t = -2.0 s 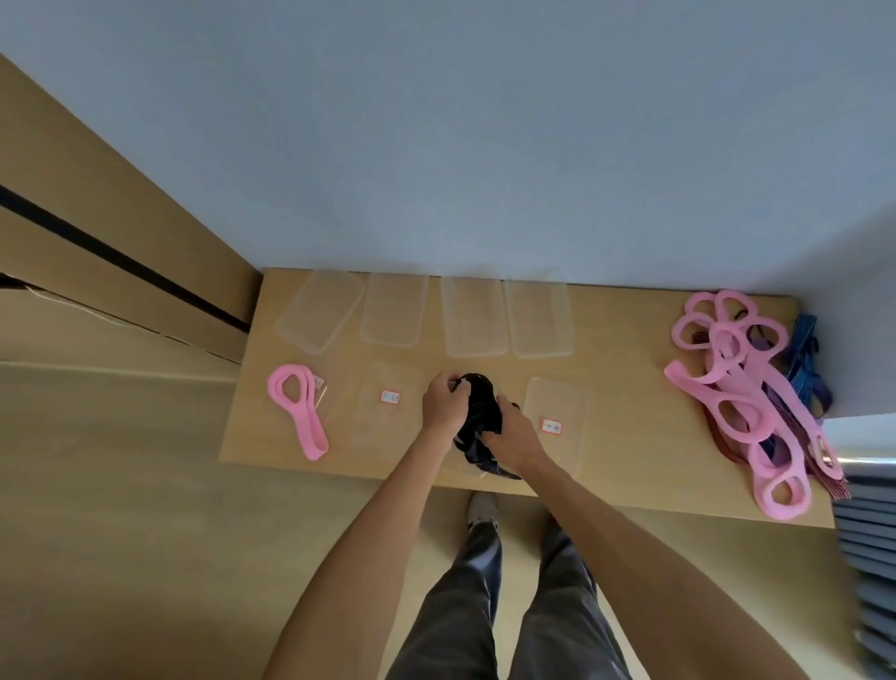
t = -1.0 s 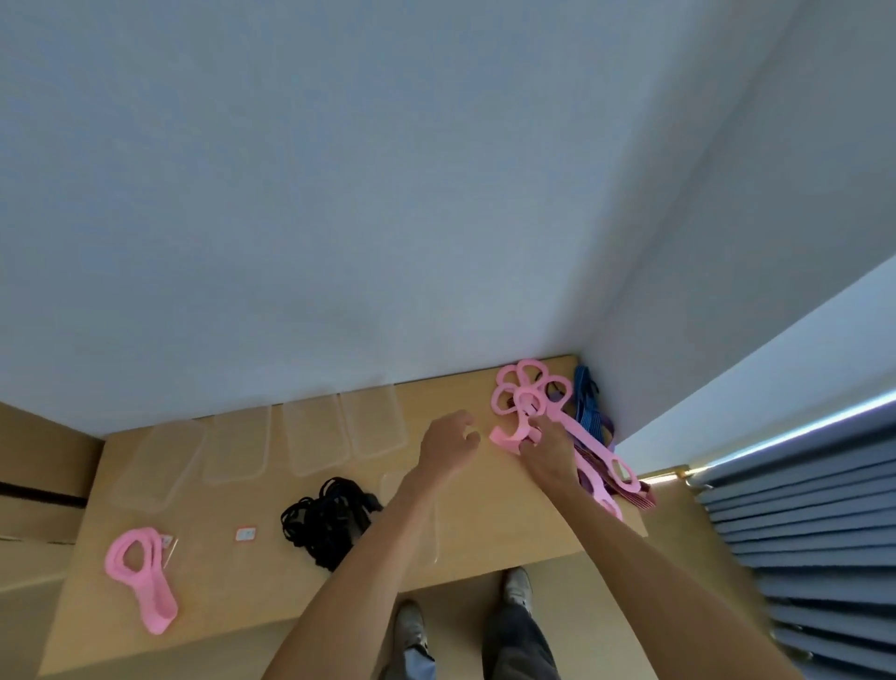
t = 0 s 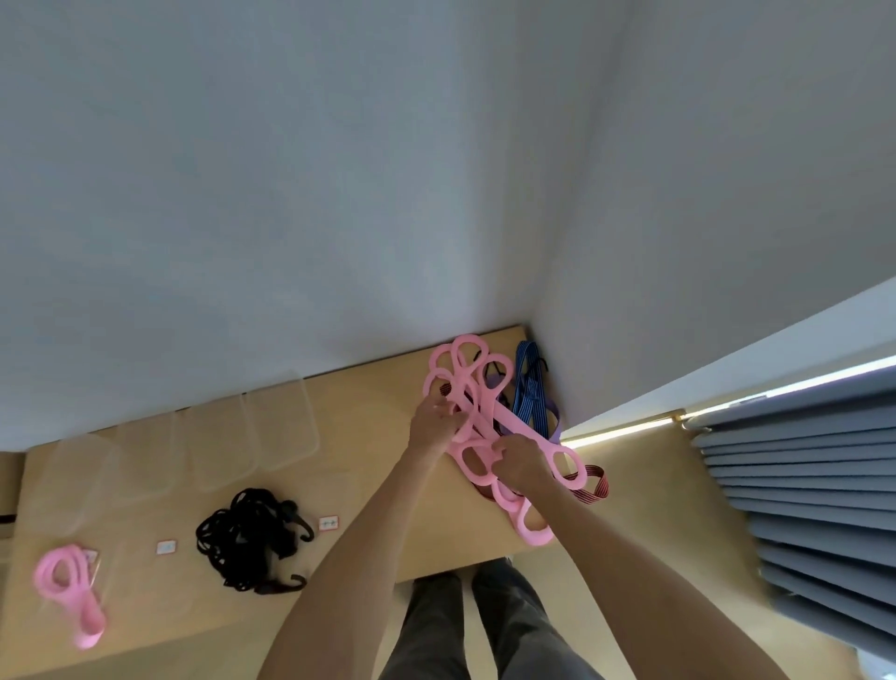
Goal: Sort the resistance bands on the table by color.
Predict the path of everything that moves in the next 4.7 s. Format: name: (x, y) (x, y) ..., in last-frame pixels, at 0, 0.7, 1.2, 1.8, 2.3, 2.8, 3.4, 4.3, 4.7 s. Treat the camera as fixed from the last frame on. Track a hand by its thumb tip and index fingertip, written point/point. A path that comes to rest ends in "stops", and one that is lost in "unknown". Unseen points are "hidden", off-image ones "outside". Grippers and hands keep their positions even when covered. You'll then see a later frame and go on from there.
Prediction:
pink figure-eight resistance band: (466, 428) (452, 425) (438, 392) (418, 369) (343, 422) (272, 412) (272, 414) (171, 543) (179, 547)
left hand: (464, 417)/(458, 410) (422, 417)/(438, 412) (423, 384)/(428, 389) (379, 373)/(382, 367) (278, 426)/(280, 413) (158, 403)/(203, 412) (181, 437)/(170, 400) (63, 572)/(72, 555) (80, 556)/(90, 544)
right hand: (498, 462)/(494, 452) (485, 438)/(483, 439) (414, 379)/(413, 371) (388, 372)/(398, 352) (345, 447)/(339, 441) (253, 443)/(256, 442) (268, 450)/(270, 429) (150, 571)/(145, 557) (150, 566)/(146, 555)

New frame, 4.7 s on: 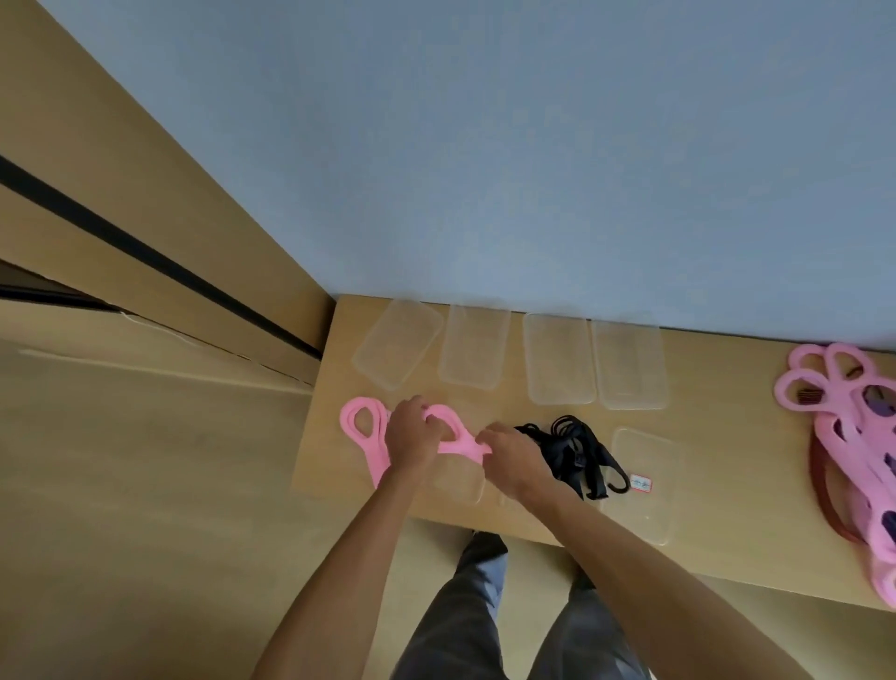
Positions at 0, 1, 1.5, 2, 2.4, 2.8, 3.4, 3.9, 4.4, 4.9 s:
pink figure-eight resistance band: hidden outside outside outside outside outside outside (722, 357) (418, 400) (428, 425)
left hand: (428, 418)/(429, 409) (889, 451)/(887, 449) (864, 402)/(835, 389) (843, 409)/(830, 409) outside outside outside (690, 303)/(702, 291) (369, 388)/(369, 380) (381, 417)/(391, 404)
right hand: (495, 455)/(477, 441) outside outside outside outside outside outside (741, 415)/(728, 394) (456, 419)/(452, 416) (465, 451)/(461, 445)

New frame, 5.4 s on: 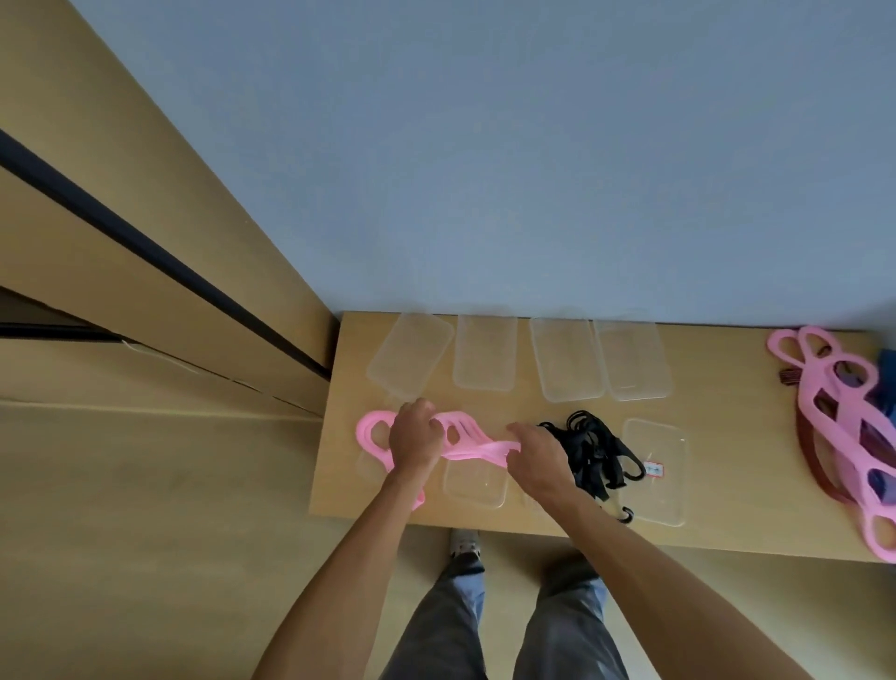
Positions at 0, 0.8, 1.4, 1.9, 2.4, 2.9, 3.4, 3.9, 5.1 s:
pink figure-eight resistance band: (819, 418) (819, 418) (819, 424) (791, 433) (801, 433) outside (868, 457) (630, 434) (404, 448)
left hand: (425, 422)/(432, 417) (845, 377)/(847, 358) (878, 374)/(869, 381) (870, 371)/(863, 369) (870, 352)/(874, 364) outside outside (631, 447)/(630, 431) (377, 436)/(368, 419)
right hand: (522, 453)/(511, 428) outside outside outside outside outside outside (692, 485)/(675, 467) (435, 458)/(418, 448)

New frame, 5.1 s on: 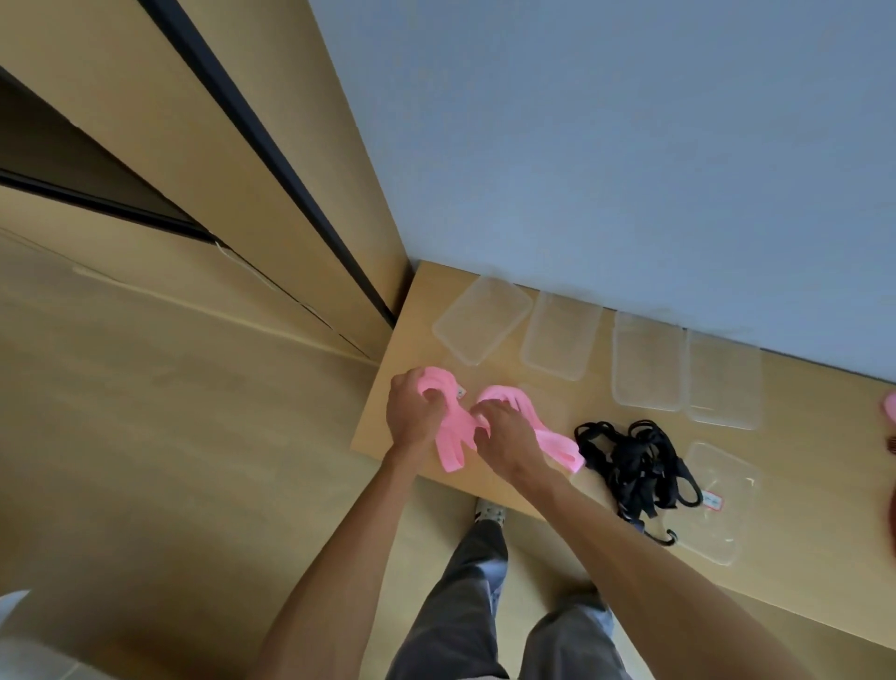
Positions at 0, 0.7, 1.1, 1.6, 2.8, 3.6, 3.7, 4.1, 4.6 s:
pink figure-eight resistance band: (455, 411) (440, 402) stops
pink figure-eight resistance band: outside outside outside outside outside outside outside (668, 456) (535, 429)
left hand: (435, 393)/(429, 374) outside outside outside outside outside outside (651, 446)/(634, 399) (505, 419)/(504, 393)
right hand: (489, 429)/(473, 416) outside outside outside outside outside outside (726, 514)/(706, 497) (583, 461)/(565, 444)

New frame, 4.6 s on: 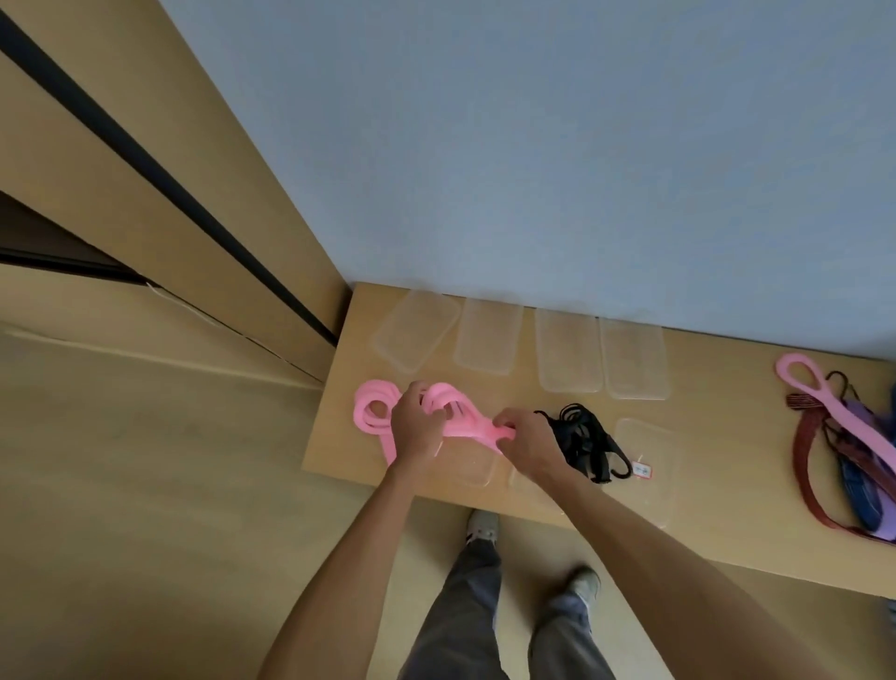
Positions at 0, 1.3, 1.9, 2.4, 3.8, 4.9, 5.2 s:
pink figure-eight resistance band: (469, 422) (477, 402) stops
pink figure-eight resistance band: (857, 425) (857, 425) (859, 447) (853, 445) outside (388, 411) (378, 410)
left hand: (438, 416)/(435, 392) (884, 393)/(889, 366) (866, 404)/(872, 414) (844, 380)/(827, 389) outside (354, 404)/(358, 393) (350, 409)/(357, 398)
right hand: (511, 444)/(495, 431) outside outside outside outside (421, 432)/(406, 402) (414, 425)/(403, 418)

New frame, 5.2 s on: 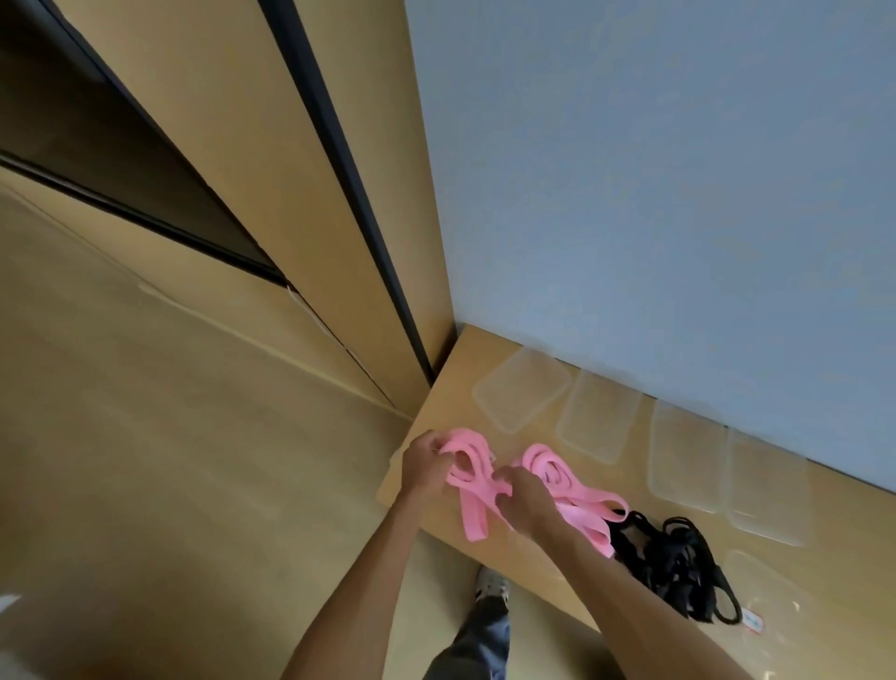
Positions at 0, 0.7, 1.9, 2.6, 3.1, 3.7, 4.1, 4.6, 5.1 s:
left hand: (447, 460)/(455, 450) (767, 427)/(773, 401) outside outside outside outside outside outside outside
right hand: (507, 495)/(494, 482) (846, 522)/(832, 485) outside outside outside outside outside outside outside

